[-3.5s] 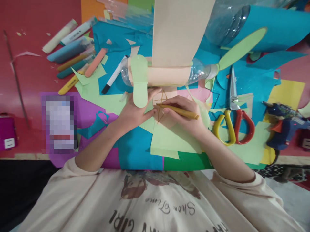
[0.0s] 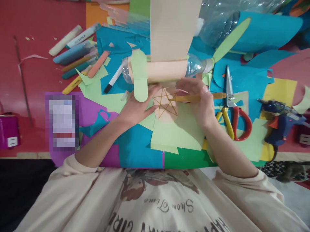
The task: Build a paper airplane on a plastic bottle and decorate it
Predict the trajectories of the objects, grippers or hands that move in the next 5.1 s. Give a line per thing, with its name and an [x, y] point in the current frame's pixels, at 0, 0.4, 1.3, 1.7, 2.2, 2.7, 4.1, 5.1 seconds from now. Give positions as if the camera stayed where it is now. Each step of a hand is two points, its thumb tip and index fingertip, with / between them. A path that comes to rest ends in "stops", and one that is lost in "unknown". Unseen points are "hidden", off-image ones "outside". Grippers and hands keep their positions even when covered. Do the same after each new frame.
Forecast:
mustard yellow marker: [198, 97] [185, 113] [181, 113] [181, 117] [182, 113] [183, 111] [183, 113] [181, 118]
right hand: [199, 80]/[181, 85] [171, 112]/[171, 110] [170, 112]/[171, 113] [169, 116]/[170, 119] [170, 112]/[170, 113] [172, 110]/[172, 110] [171, 112]/[172, 113] [169, 117]/[169, 120]

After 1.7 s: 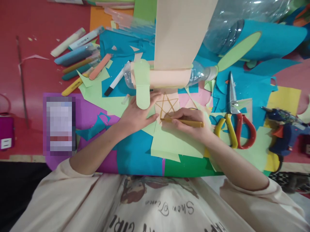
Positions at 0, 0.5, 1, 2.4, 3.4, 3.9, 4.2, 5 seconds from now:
mustard yellow marker: [183, 122] [184, 119] [185, 117] [185, 119] [183, 124] [183, 122] [189, 117] [185, 121]
right hand: [171, 121]/[172, 124] [172, 118]/[172, 118] [174, 115]/[174, 115] [173, 117]/[173, 118] [171, 123]/[171, 125] [171, 122]/[171, 124] [175, 116]/[176, 118] [173, 119]/[174, 122]

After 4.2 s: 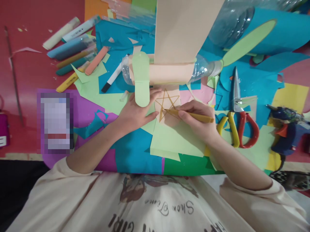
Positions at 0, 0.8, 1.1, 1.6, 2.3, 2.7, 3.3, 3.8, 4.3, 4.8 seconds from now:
mustard yellow marker: [190, 115] [187, 119] [189, 118] [188, 116] [186, 120] [190, 116] stops
right hand: [176, 114]/[176, 116] [174, 117]/[174, 120] [175, 115]/[176, 120] [175, 114]/[174, 116] [173, 119]/[175, 124] [177, 113]/[177, 116] [175, 117]/[175, 119] [176, 117]/[176, 120] [177, 114]/[177, 116] [177, 116]/[177, 119]

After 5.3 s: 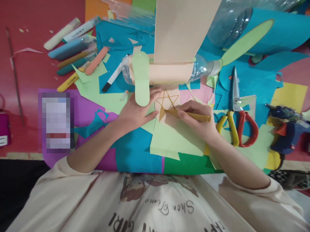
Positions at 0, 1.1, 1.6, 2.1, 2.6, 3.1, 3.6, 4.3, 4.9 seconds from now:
mustard yellow marker: [188, 115] [192, 116] [207, 107] [196, 106] [193, 108] [194, 107] [195, 107] [198, 105] [195, 106]
right hand: [177, 113]/[178, 117] [180, 111]/[181, 115] [184, 106]/[186, 110] [176, 107]/[182, 112] [176, 110]/[179, 114] [175, 109]/[181, 113] stops

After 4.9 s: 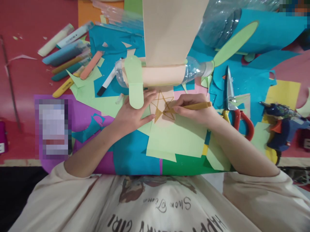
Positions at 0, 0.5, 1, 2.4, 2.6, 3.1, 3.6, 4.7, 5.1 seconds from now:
right hand: [172, 109]/[178, 114] [172, 106]/[179, 111] [173, 109]/[180, 114] [175, 104]/[180, 109] [174, 104]/[179, 110] [177, 109]/[183, 114] [172, 104]/[172, 109] [173, 111]/[178, 117] [172, 110]/[178, 116]

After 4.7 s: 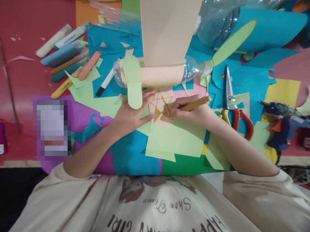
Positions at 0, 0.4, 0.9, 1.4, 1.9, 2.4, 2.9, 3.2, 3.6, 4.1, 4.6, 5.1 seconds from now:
mustard yellow marker: [190, 106] [191, 105] [190, 106] [192, 103] [190, 104] [191, 105] [193, 102] [191, 103] [191, 104] [194, 100] [193, 101] [192, 102]
right hand: [171, 111]/[177, 117] [171, 110]/[177, 115] [171, 110]/[176, 116] [170, 103]/[173, 109] [170, 106]/[175, 113] [171, 110]/[178, 117] [169, 102]/[173, 109] [169, 105]/[174, 111] [171, 108]/[178, 115] [172, 104]/[177, 110] [168, 101]/[171, 108] [171, 103]/[174, 111]

